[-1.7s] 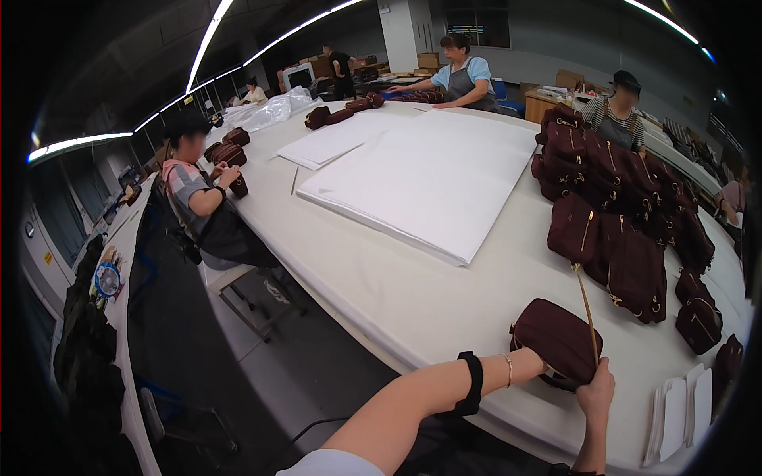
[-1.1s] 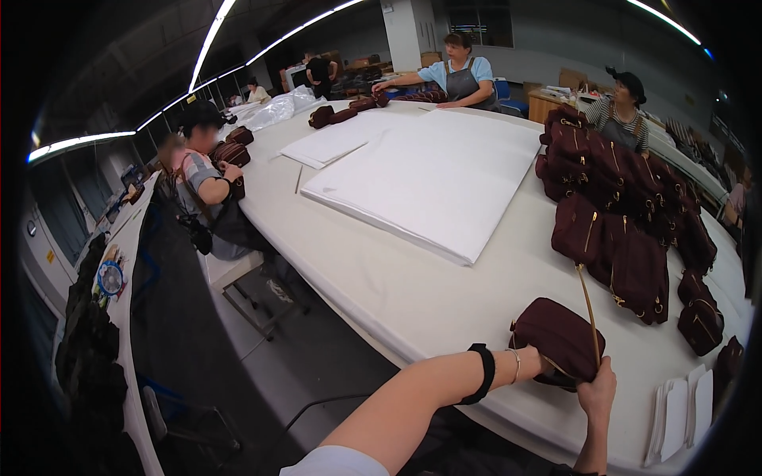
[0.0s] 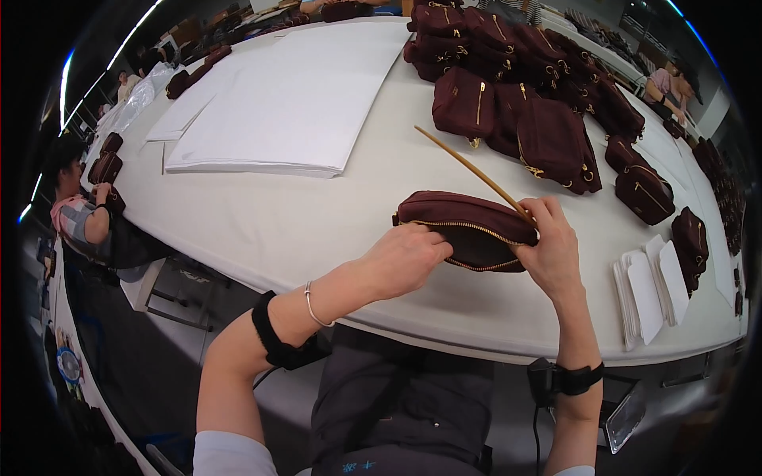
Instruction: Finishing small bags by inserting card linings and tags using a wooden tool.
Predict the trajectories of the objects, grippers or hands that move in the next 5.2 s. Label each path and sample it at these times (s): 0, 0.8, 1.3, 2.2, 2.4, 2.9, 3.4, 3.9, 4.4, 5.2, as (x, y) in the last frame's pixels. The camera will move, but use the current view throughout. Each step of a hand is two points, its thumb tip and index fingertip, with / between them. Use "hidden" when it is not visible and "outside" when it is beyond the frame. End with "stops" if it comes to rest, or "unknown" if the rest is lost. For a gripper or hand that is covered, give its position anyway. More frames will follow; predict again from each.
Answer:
burgundy zipper bag: (467, 230) (441, 225) (421, 234) (399, 270) (403, 270) (421, 269) (410, 276) (415, 274) (415, 277) (436, 277)
wooden stick tool: (476, 171) (432, 159) (403, 187) (573, 231) (597, 215) (483, 300) (446, 296) (440, 307) (432, 297) (449, 288)
left hand: (437, 260)/(439, 257) (395, 247)/(407, 238) (379, 190)/(382, 185) (358, 213)/(364, 217) (363, 216)/(366, 219) (373, 223)/(377, 226) (373, 231)/(378, 233) (378, 230)/(381, 231) (390, 230)/(388, 230) (432, 234)/(428, 226)
right hand: (521, 240)/(523, 208) (500, 222)/(508, 214) (474, 241)/(484, 233) (585, 236)/(560, 203) (599, 241)/(583, 216) (477, 312)/(478, 297) (439, 305)/(437, 289) (440, 318)/(440, 306) (440, 311)/(435, 296) (447, 288)/(438, 277)

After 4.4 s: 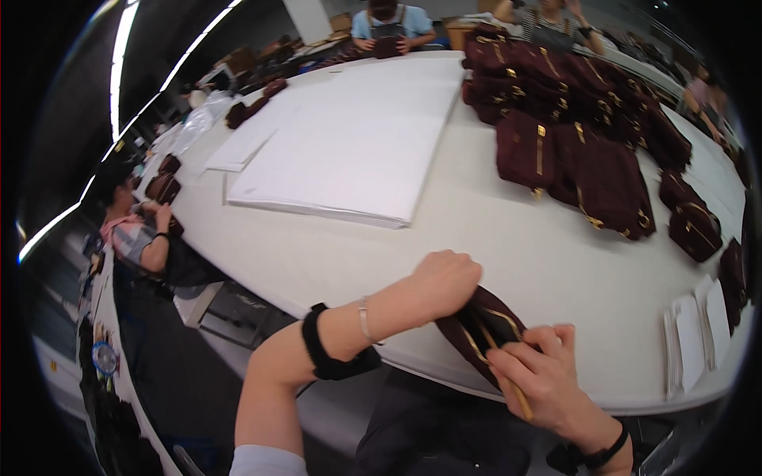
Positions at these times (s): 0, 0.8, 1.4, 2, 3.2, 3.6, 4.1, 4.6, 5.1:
burgundy zipper bag: (483, 336) (485, 352) (522, 337) (532, 351) (516, 344) (359, 279) (267, 236) (254, 237) (255, 237)
wooden stick tool: (498, 359) (512, 356) (658, 319) (576, 298) (549, 287) (590, 279) (588, 291) (658, 308) (620, 286)
left hand: (463, 286)/(461, 285) (504, 292)/(500, 284) (497, 293)/(491, 291) (511, 368)/(504, 328) (495, 338)/(495, 327) (340, 276)/(344, 278) (251, 254)/(256, 252) (235, 243)/(232, 234) (390, 271)/(399, 267)
right hand: (503, 372)/(501, 359) (513, 352)/(506, 341) (674, 371)/(676, 358) (582, 337)/(581, 320) (563, 337)/(563, 317) (594, 315)/(591, 302) (573, 321)/(575, 310) (637, 330)/(641, 316) (703, 251)/(711, 219)

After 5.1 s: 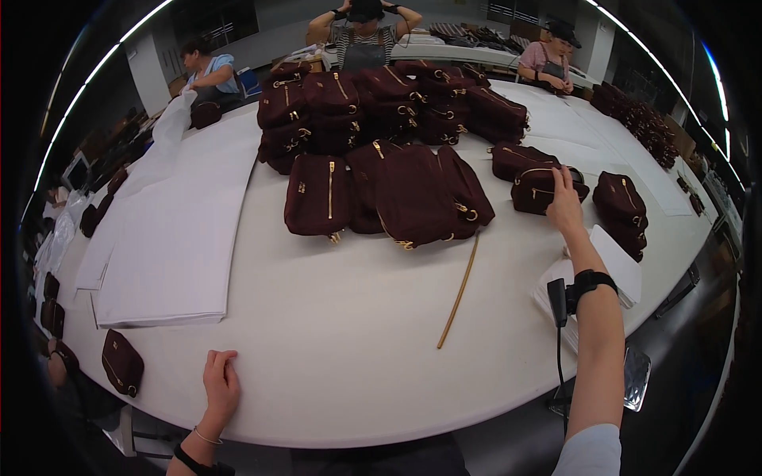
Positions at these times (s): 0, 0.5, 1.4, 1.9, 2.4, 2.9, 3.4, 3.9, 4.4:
burgundy zipper bag: (548, 190) (491, 266) (394, 421) (355, 419) (291, 420) (286, 420) (284, 422) (175, 350) (130, 356)
left hand: (228, 364)/(233, 358) (268, 349)/(267, 340) (341, 437)/(335, 424) (304, 448)/(299, 419) (263, 455)/(253, 429) (278, 431)/(272, 407) (303, 414)/(290, 409) (162, 362)/(167, 356) (95, 357)/(95, 360)
right hand: (556, 203)/(554, 170) (503, 300)/(504, 286) (440, 457)/(417, 449) (402, 466)/(379, 459) (353, 469)/(333, 461) (336, 466)/(301, 445) (333, 453)/(308, 444) (319, 417)/(291, 403) (390, 395)/(375, 381)

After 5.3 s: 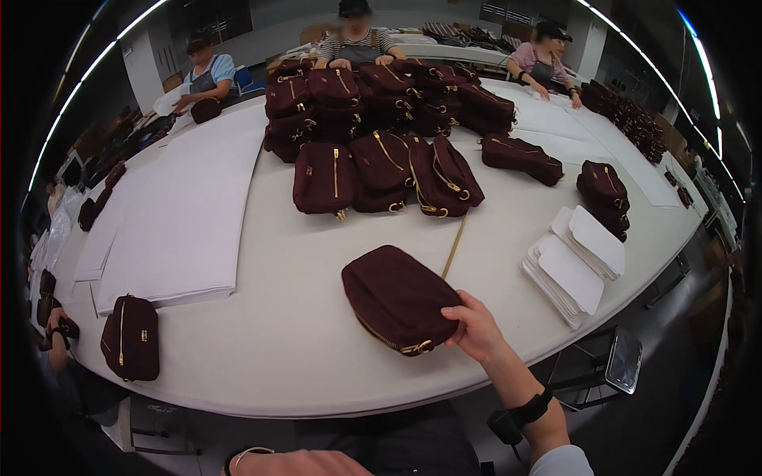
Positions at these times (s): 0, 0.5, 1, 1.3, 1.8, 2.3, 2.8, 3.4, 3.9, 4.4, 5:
burgundy zipper bag: (401, 300) (340, 349) (350, 375) (364, 392) (370, 386) (357, 404) (326, 389) (336, 416) (348, 389) (351, 395) (337, 358)
left hand: outside (296, 377)/(294, 357) (357, 404)/(344, 364) (358, 424)/(360, 389) (377, 376)/(396, 364) (382, 406)/(390, 380) (368, 399)/(372, 362) (370, 396)/(373, 355) (346, 380)/(362, 360) (373, 400)/(363, 369) (338, 375)/(331, 328)
right hand: (446, 308)/(441, 298) (380, 395)/(379, 368) (374, 380)/(365, 332) (410, 374)/(387, 339) (423, 349)/(400, 347) (418, 356)/(424, 385) (426, 340)/(415, 338) (355, 374)/(343, 368) (404, 346)/(385, 354) (416, 343)/(406, 349) (408, 335)/(399, 336)

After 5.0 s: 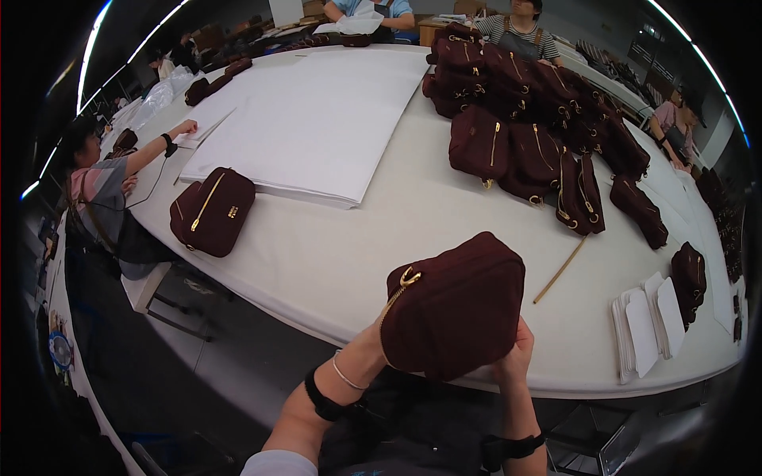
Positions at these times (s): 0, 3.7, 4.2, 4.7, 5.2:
burgundy zipper bag: (454, 307) (427, 324) (426, 325) (422, 326) (434, 299)
right hand: (507, 316)/(497, 314) (476, 326)/(486, 308) (477, 328)/(486, 309) (483, 332)/(492, 313) (489, 332)/(502, 310)

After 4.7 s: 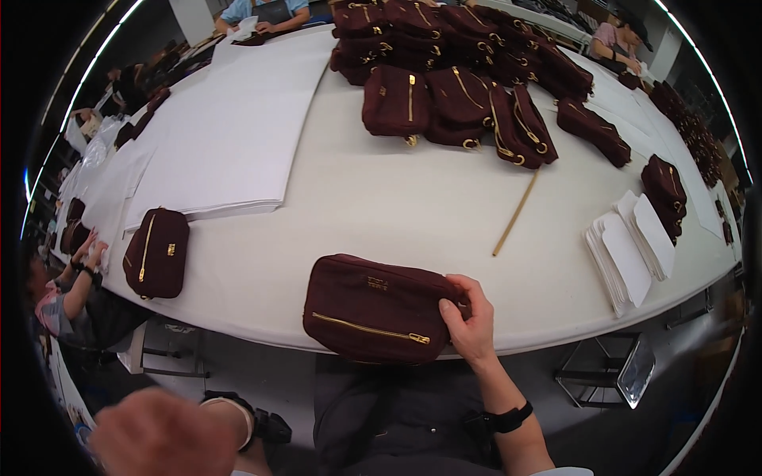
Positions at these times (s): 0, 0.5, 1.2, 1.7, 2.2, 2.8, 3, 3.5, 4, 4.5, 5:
burgundy zipper bag: (381, 309) (384, 280) (379, 344) (402, 319) (401, 302) (398, 310) (420, 292) (333, 253) (405, 291) (413, 295) (384, 280)
right hand: (447, 301)/(453, 278) (454, 300)/(463, 273) (448, 299)/(442, 299) (484, 293)/(476, 295) (477, 280)/(471, 277) (475, 283)/(480, 273) (498, 276)/(502, 267) (478, 286)/(478, 278) (480, 279)/(480, 255) (473, 295)/(477, 265) (477, 286)/(484, 261)

